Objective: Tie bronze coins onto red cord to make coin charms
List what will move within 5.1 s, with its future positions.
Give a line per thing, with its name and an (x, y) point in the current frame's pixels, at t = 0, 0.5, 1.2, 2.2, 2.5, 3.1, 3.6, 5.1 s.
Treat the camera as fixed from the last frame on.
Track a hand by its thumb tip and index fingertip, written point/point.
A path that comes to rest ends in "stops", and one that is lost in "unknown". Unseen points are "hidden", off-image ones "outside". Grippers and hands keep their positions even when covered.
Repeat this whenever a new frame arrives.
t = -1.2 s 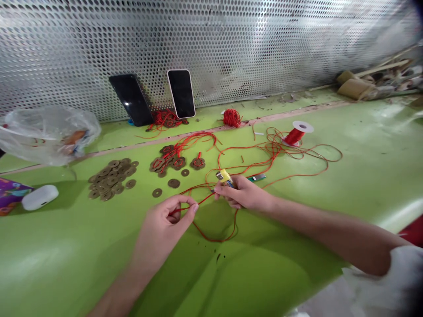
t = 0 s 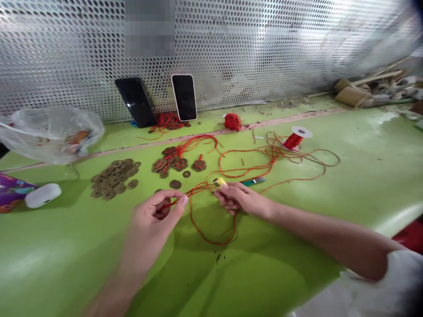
yellow lighter: (223, 186) (225, 194) (221, 194) (220, 193) (221, 192) (231, 194) (238, 180) (239, 224)
green utility knife: (246, 183) (246, 183) (246, 183) (246, 183) (246, 183) (246, 183) (246, 183) (227, 204)
length of red cord: (190, 195) (191, 194) (191, 194) (195, 197) (195, 197) (191, 197) (198, 211) (204, 210)
left hand: (189, 198)/(183, 200) (189, 198)/(185, 200) (191, 199)/(186, 202) (194, 200)/(190, 204) (193, 201)/(190, 205) (189, 200)/(185, 205) (193, 211)/(189, 218) (196, 214)/(197, 218)
right hand: (217, 185)/(225, 202) (218, 186)/(227, 203) (218, 191)/(223, 209) (220, 188)/(223, 206) (220, 187)/(223, 206) (219, 208)/(228, 208) (237, 189)/(238, 184) (250, 218)/(239, 223)

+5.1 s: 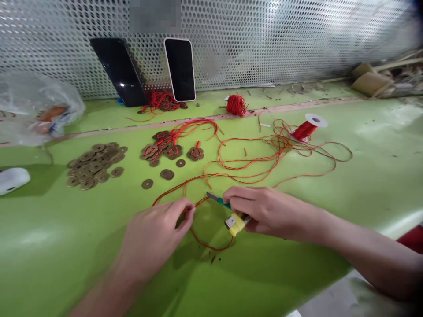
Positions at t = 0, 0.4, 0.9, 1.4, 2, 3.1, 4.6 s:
yellow lighter: (237, 223) (235, 224) (242, 206) (249, 217) (244, 218) (232, 187) (243, 200)
green utility knife: (226, 204) (224, 203) (229, 194) (230, 197) (221, 192) (249, 202) (248, 192)
length of red cord: (198, 204) (198, 206) (200, 203) (206, 207) (209, 211) (197, 202) (214, 218)
left hand: (189, 210)/(190, 213) (189, 209)/(189, 212) (197, 208)/(191, 212) (202, 210)/(195, 214) (205, 217)/(201, 197) (197, 205)/(194, 212) (207, 221)/(207, 231)
right hand: (249, 216)/(237, 222) (246, 216)/(236, 222) (234, 201)/(236, 204) (226, 205)/(233, 210) (227, 206)/(226, 210) (232, 193)/(230, 186) (221, 215)/(227, 213)

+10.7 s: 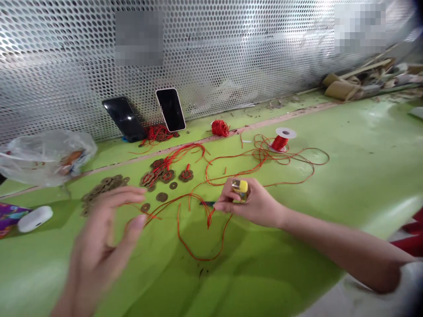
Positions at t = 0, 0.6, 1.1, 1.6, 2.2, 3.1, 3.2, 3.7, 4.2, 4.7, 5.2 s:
yellow lighter: (241, 188) (223, 199) (216, 202) (217, 201) (218, 207) (214, 206) (212, 205) (212, 204) (213, 207) (211, 209) (211, 202)
length of red cord: (209, 214) (202, 219) (210, 225) (213, 227) (214, 230) (214, 230) (215, 229) (217, 233) (217, 236) (217, 240) (217, 233)
left hand: (141, 209)/(139, 199) (203, 220)/(201, 244) (213, 228)/(210, 250) (214, 232)/(213, 254) (212, 230)/(213, 250) (209, 227)/(214, 241) (209, 228)/(213, 241) (212, 235)/(217, 234) stops
right hand: (213, 214)/(241, 202) (214, 216)/(222, 215) (215, 227)/(230, 221) (216, 226)/(229, 222) (220, 232)/(222, 229) (224, 240)/(227, 225) (219, 239)/(226, 222) (217, 243)/(224, 221) (223, 244)/(224, 224) (219, 248)/(223, 228) (213, 244)/(223, 218)

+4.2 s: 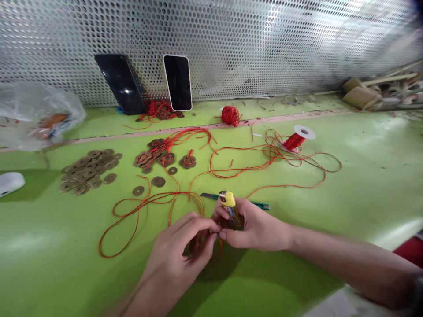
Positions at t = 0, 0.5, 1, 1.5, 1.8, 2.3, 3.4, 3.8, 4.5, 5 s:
yellow lighter: (229, 205) (228, 209) (231, 200) (232, 198) (243, 167) (258, 157) stops
green utility knife: (235, 201) (235, 201) (235, 201) (235, 201) (239, 171) (241, 172) (234, 219) stops
length of red cord: (219, 233) (219, 239) (219, 231) (208, 223) (205, 227) (202, 224) (195, 205) stops
left hand: (210, 234)/(218, 237) (208, 235)/(218, 238) (211, 234)/(217, 234) (204, 233)/(211, 236) (202, 228)/(203, 231) (201, 224)/(199, 229) (188, 216)/(191, 219) (186, 214)/(190, 210) (188, 216)/(195, 210) (189, 217)/(197, 211)
right hand: (224, 243)/(228, 222) (221, 248)/(228, 226) (216, 244)/(228, 216) (222, 227)/(228, 213) (246, 170)/(243, 166) (245, 174)/(249, 168) (238, 224)/(245, 232) stops

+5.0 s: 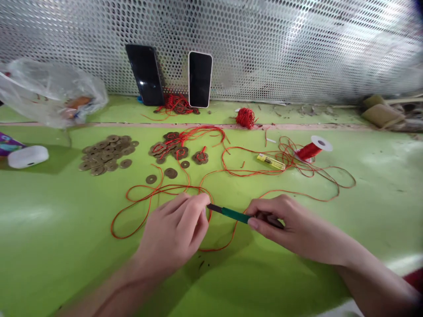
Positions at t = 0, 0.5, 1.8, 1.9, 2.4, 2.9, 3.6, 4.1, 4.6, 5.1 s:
green utility knife: (243, 217) (243, 217) (236, 207) (236, 206) (233, 212) (236, 210) (244, 191) (239, 194) stops
length of red cord: (210, 199) (208, 198) (202, 190) (201, 189) (213, 204) (205, 193) (209, 200) (226, 227) (231, 224) (237, 214)
left hand: (199, 209)/(209, 205) (200, 207)/(207, 203) (197, 196)/(196, 194) (197, 196)/(200, 193) (212, 214)/(203, 236) (202, 201)/(193, 228) (210, 207)/(209, 229) (222, 231)/(220, 241) (221, 231)/(213, 249) (220, 232)/(212, 249)
right hand: (247, 222)/(251, 231) (248, 222)/(253, 231) (242, 214)/(243, 218) (242, 212)/(244, 218) (238, 217)/(241, 225) (242, 224)/(244, 233) (242, 192)/(238, 191) (237, 227)/(225, 226) (242, 224)/(243, 225) (253, 202)/(262, 202)

